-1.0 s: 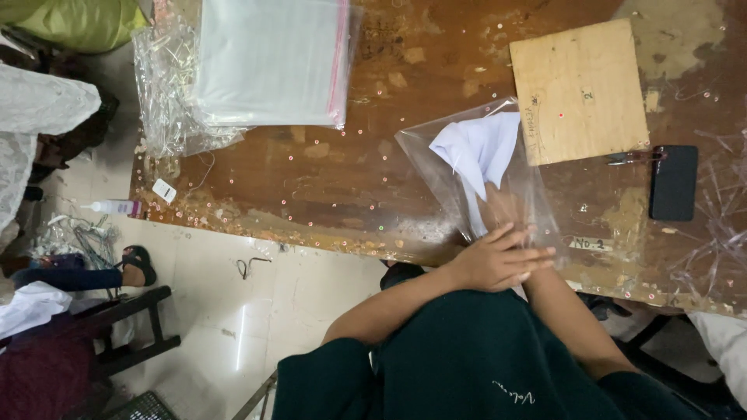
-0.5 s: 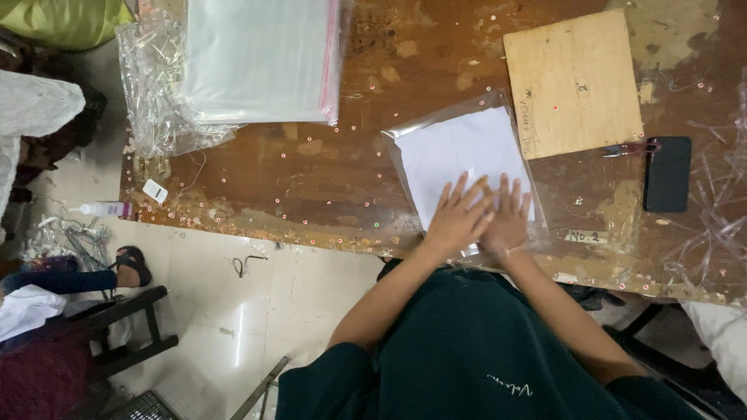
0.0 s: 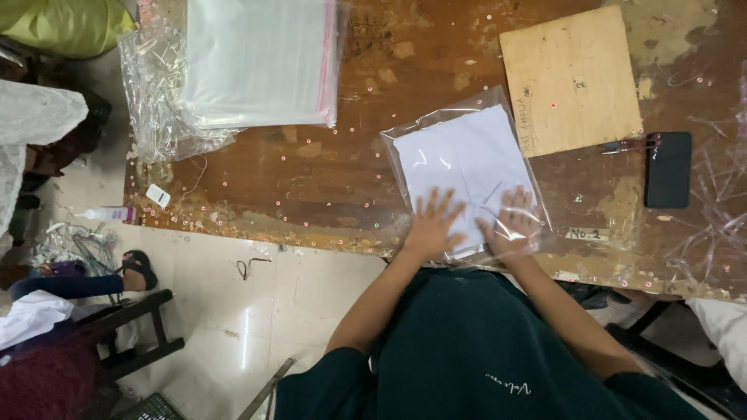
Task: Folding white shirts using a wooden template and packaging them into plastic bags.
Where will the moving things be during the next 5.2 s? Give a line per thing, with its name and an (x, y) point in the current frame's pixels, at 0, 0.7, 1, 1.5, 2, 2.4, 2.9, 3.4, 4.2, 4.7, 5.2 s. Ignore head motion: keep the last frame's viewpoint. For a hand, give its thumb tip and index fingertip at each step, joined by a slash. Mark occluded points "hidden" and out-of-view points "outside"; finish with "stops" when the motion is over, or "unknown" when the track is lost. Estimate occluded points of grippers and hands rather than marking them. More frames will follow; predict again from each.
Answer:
white shirt in clear plastic bag: (463, 175) (454, 165) (456, 166) (473, 130) (454, 166) (455, 137) (450, 148) (451, 155) (448, 151) (447, 156) (442, 154)
left hand: (468, 240)/(467, 206) (469, 245)/(475, 226) (430, 215)/(401, 202) (523, 186)/(512, 168) (407, 240)/(388, 209) (402, 211)/(392, 191) (412, 228)/(411, 217) (409, 243)/(411, 224) (388, 213)/(396, 220) (382, 224)/(385, 205) (395, 242)/(396, 234)
right hand: (476, 221)/(506, 193) (472, 218)/(483, 188) (482, 209)/(507, 182) (461, 215)/(467, 191) (481, 246)/(481, 240) (485, 222)/(496, 208) (435, 245)/(431, 231) (412, 242)/(415, 237) (665, 215)/(669, 218) (536, 236)/(543, 216) (503, 233)/(499, 228)

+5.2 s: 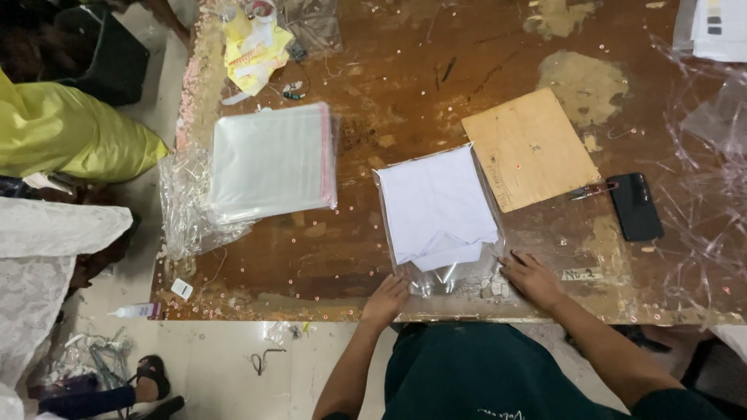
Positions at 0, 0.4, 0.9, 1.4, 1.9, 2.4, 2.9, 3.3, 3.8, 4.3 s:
white shirt in clear plastic bag: (437, 213) (443, 217) (440, 223) (443, 225) (441, 224) (435, 244) (416, 245) (412, 231) (410, 216) hidden
left hand: (407, 299)/(408, 292) (402, 277)/(398, 281) (415, 265)/(416, 253) (431, 294)/(430, 272) (417, 263)/(406, 244) (399, 260)/(387, 256) (378, 266)/(368, 257) (374, 253)/(366, 242) (373, 240)/(364, 228) (441, 207)/(437, 193)
right hand: (506, 276)/(501, 272) (508, 259)/(511, 263) (482, 274)/(473, 253) (476, 292)/(481, 260) (480, 272)/(485, 257) (475, 251)/(486, 250) (448, 255)/(457, 245) (452, 236)/(460, 225) (458, 211)/(461, 200) (570, 161)/(568, 153)

